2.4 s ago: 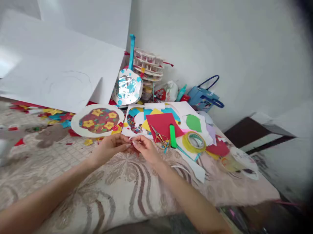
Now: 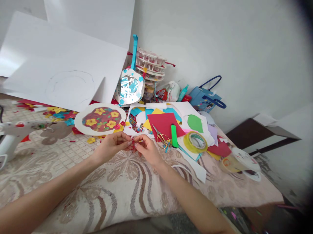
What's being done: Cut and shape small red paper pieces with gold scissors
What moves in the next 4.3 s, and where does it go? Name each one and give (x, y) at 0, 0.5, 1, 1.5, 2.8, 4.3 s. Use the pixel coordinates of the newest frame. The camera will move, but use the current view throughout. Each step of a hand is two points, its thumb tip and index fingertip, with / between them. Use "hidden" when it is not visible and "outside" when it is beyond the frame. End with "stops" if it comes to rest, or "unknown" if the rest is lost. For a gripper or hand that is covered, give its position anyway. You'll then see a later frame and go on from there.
left hand: (132, 143)/(130, 141) (131, 143)/(132, 140) (132, 144)/(132, 141) (130, 144)/(132, 140) (132, 144)/(129, 139) (135, 149)/(134, 144)

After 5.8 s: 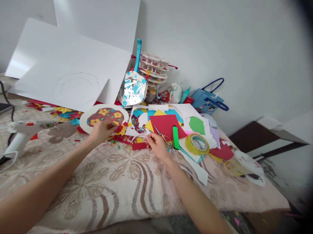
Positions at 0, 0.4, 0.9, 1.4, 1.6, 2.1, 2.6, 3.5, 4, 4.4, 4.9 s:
red paper strip: (139, 146) (137, 147) (139, 142) (136, 141) (141, 138) (140, 141) (143, 139) (144, 138) (144, 139) stops
left hand: (118, 129)/(117, 128) (121, 129)/(122, 128) (135, 147)/(137, 138) (133, 144)/(135, 141) (135, 143)/(135, 142) (135, 142)/(133, 140) (135, 144)/(132, 139) (137, 146)/(136, 144) (136, 144)/(133, 145) stops
right hand: (147, 136)/(146, 141) (144, 150)/(139, 148) (146, 141)/(139, 139) (139, 148)/(136, 135) (144, 142)/(141, 134) (144, 142)/(139, 138) unknown

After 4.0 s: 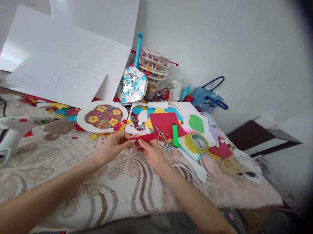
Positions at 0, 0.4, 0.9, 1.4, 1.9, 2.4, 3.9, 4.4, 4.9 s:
red paper strip: (145, 137) (146, 139) (146, 139) (147, 140) (147, 140) (147, 142) stops

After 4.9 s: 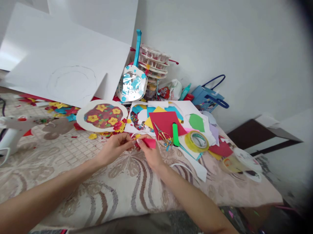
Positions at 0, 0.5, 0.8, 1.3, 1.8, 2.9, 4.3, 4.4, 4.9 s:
gold scissors: (162, 135) (162, 135) (162, 135) (162, 135) hidden (153, 133) (138, 148) stops
red paper strip: (147, 142) (143, 140) (143, 137) (142, 136) (141, 132) (142, 134) (138, 128) stops
left hand: (136, 142)/(132, 146) (134, 138)/(130, 142) (135, 138)/(131, 143) (133, 137)/(132, 144) (133, 135)/(129, 141) (133, 136)/(131, 142) (131, 132)/(130, 133) stops
right hand: (139, 140)/(138, 141) (135, 143)/(133, 140) (137, 142)/(135, 140) (137, 141)/(134, 142) (149, 137)/(150, 139) (146, 136)/(145, 142) (135, 149)/(137, 158) stops

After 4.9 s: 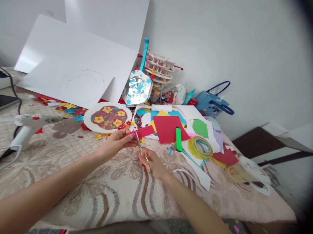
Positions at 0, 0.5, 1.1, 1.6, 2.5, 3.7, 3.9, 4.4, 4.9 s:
gold scissors: (141, 150) (141, 150) (141, 150) (161, 137) stops
red paper strip: (143, 132) (143, 132) (146, 134) (150, 140) stops
left hand: (136, 136)/(135, 137) (136, 136)/(136, 136) (135, 135)/(134, 137) (140, 145)/(139, 147) (141, 146)/(139, 151) (139, 149)/(141, 143) (139, 147)/(140, 143) (140, 148)/(140, 145) (140, 145)/(139, 145)
right hand: (138, 152)/(140, 162) (138, 152)/(141, 162) (138, 150)/(141, 160) (161, 136)/(160, 135) (142, 148)/(144, 151) (149, 145)/(143, 142) (150, 146)/(143, 143) (146, 147)/(143, 145) (146, 146)/(145, 147)

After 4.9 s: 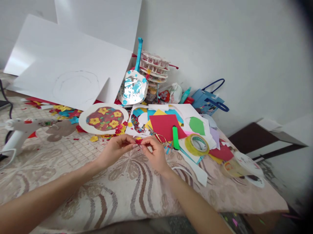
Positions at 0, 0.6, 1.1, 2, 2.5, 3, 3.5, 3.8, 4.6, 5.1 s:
left hand: (137, 145)/(135, 146) (137, 145)/(134, 146) (137, 145)/(133, 143) (137, 145)/(133, 142) (136, 144)/(133, 141) (136, 145)/(132, 141) (136, 144)/(134, 141) (139, 149)/(135, 150) (135, 143)/(136, 150) (137, 142)/(137, 152)

